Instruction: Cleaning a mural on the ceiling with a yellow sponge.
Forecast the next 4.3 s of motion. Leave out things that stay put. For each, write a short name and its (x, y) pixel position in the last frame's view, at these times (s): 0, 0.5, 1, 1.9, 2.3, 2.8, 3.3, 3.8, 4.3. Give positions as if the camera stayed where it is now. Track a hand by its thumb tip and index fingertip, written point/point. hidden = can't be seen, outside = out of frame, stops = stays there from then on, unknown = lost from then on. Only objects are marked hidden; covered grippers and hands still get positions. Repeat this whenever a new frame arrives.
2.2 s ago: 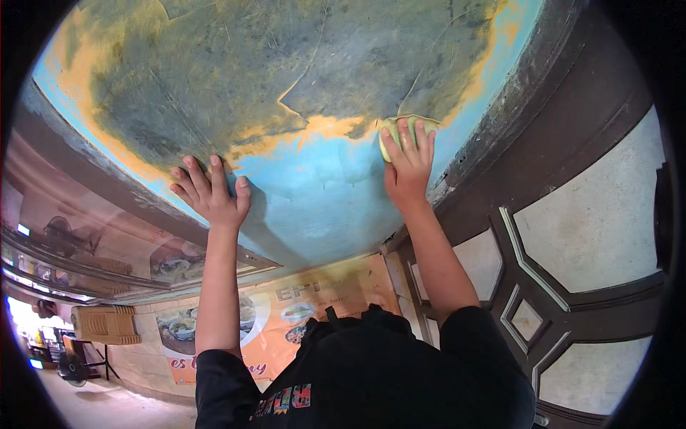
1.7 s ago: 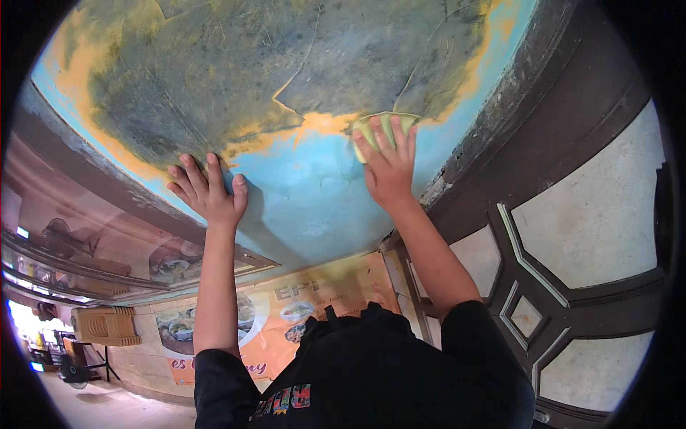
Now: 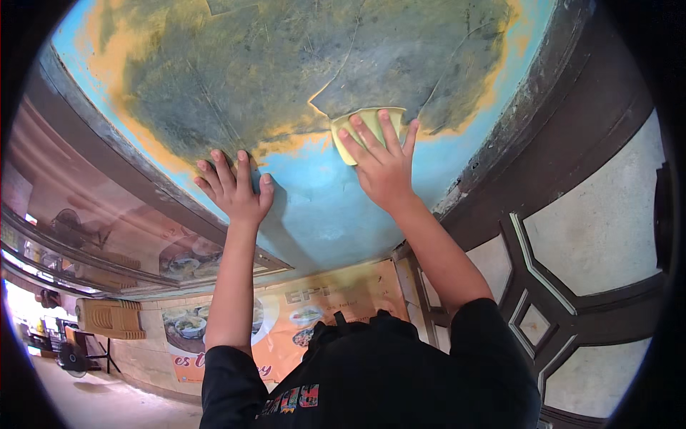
yellow sponge: (367, 134) (360, 133) (341, 139) (318, 150) (286, 160) (272, 157) (268, 160) (263, 162) (256, 166)
right hand: (358, 156)/(336, 137) (345, 159)/(324, 139) (331, 159)/(309, 142) (312, 169)/(289, 157) (286, 175)/(259, 164) (273, 173)/(243, 166) (268, 174)/(241, 170) (268, 176)/(240, 169) (263, 181)/(229, 178)

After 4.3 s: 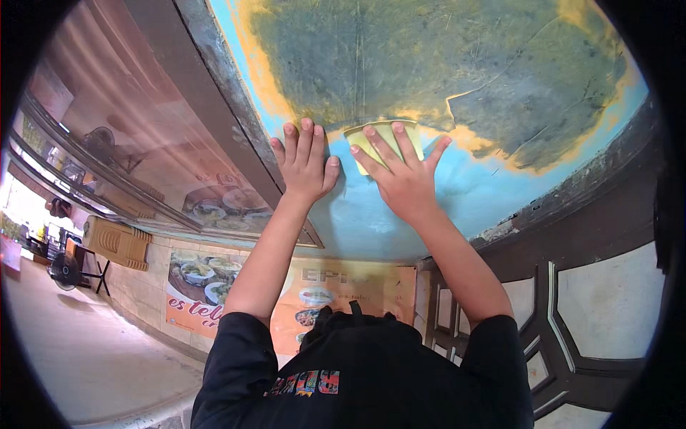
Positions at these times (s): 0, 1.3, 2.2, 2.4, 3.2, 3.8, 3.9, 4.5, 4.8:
yellow sponge: (384, 147) (503, 172) (533, 181) (522, 182) (513, 166) (504, 158) (480, 158) (443, 154) (438, 147)
left hand: (334, 156)/(315, 124) (361, 164)/(342, 131) (355, 162)/(334, 129) (355, 162)/(335, 129) (347, 158)/(326, 125) (353, 156)/(331, 124) (353, 155)/(334, 123) (346, 155)/(328, 124) (341, 155)/(321, 124)
right hand: (382, 165)/(352, 149) (492, 188)/(490, 162) (519, 193)/(530, 173) (520, 193)/(530, 173) (483, 181)/(486, 153) (485, 169)/(491, 145) (467, 173)/(472, 145) (440, 165)/(432, 144) (438, 163)/(426, 139)

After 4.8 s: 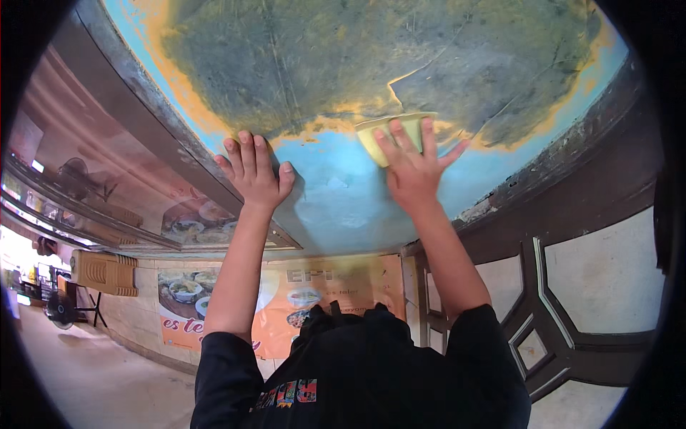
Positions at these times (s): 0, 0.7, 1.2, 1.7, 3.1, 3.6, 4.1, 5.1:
yellow sponge: (393, 137) (482, 155) (521, 166) (525, 173) (522, 158) (504, 155) (502, 162) (495, 169)
left hand: (285, 162)/(255, 133) (299, 165)/(270, 136) (315, 168)/(284, 139) unknown
right hand: (396, 155)/(378, 131) (457, 174)/(465, 147) (507, 177)/(521, 160) (511, 182)/(523, 169) (497, 163)/(519, 144) (467, 168)/(487, 143) (482, 171)/(499, 148) (487, 179)/(499, 158)

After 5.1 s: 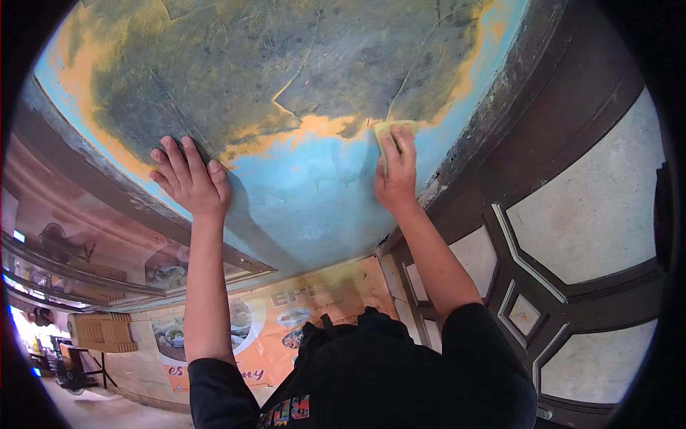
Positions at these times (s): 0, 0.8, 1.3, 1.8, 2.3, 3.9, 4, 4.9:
yellow sponge: (393, 142) (383, 141) (322, 142) (300, 142) (284, 139) (336, 129) (336, 128) (317, 126)
left hand: (209, 161)/(182, 134) (210, 160)/(183, 133) (203, 162)/(179, 134) (198, 163)/(172, 135) (192, 164)/(170, 134) stops
right hand: (390, 154)/(393, 129) (379, 157)/(378, 130) (323, 166)/(305, 139) (306, 163)/(277, 142) (294, 165)/(259, 144) (330, 163)/(297, 141) (330, 163)/(299, 138) (310, 161)/(280, 133)

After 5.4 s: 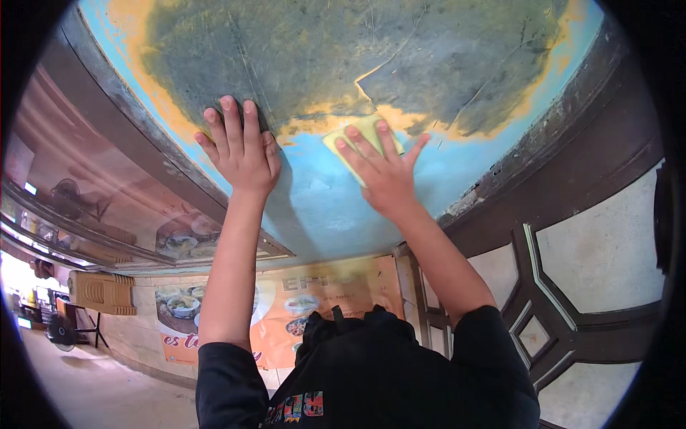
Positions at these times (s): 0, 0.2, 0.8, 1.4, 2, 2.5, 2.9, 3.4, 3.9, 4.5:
yellow sponge: (362, 144) (349, 135) (324, 129) (329, 130) (322, 145) (310, 136) (315, 146) (314, 142) (318, 150) (386, 147)
right hand: (370, 163)/(339, 139) (352, 163)/(322, 138) (330, 157)/(291, 138) (333, 156)/(296, 129) (328, 162)/(291, 141) (322, 164)/(283, 140) (322, 169)/(287, 143) (321, 169)/(284, 140) (324, 172)/(289, 143) (382, 171)/(364, 138)

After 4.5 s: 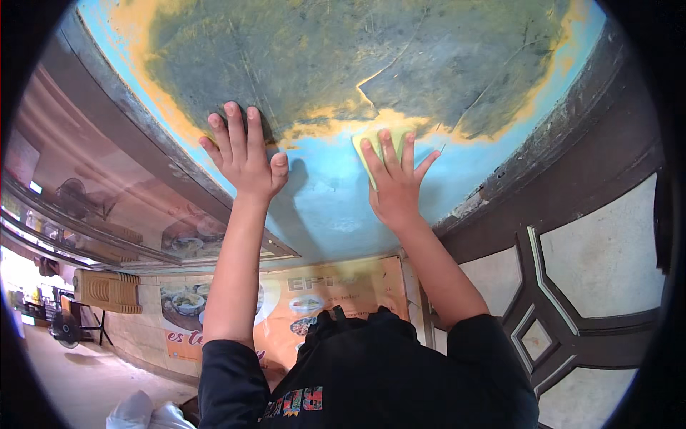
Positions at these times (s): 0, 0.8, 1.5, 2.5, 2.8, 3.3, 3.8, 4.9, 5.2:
yellow sponge: (384, 152) (460, 152) (430, 126) (411, 129) (415, 129) (384, 150) (468, 146) (484, 140) (496, 133)
left hand: (278, 153)/(250, 106) (303, 137)/(258, 102) (274, 139)/(248, 105) stops
right hand: (380, 176)/(362, 145) (444, 163)/(456, 136) (406, 152)/(415, 118) (379, 159)/(376, 127) (391, 154)/(387, 124) (387, 167)/(376, 138) (437, 156)/(445, 129) (472, 154)/(478, 129) (474, 146)/(480, 122)

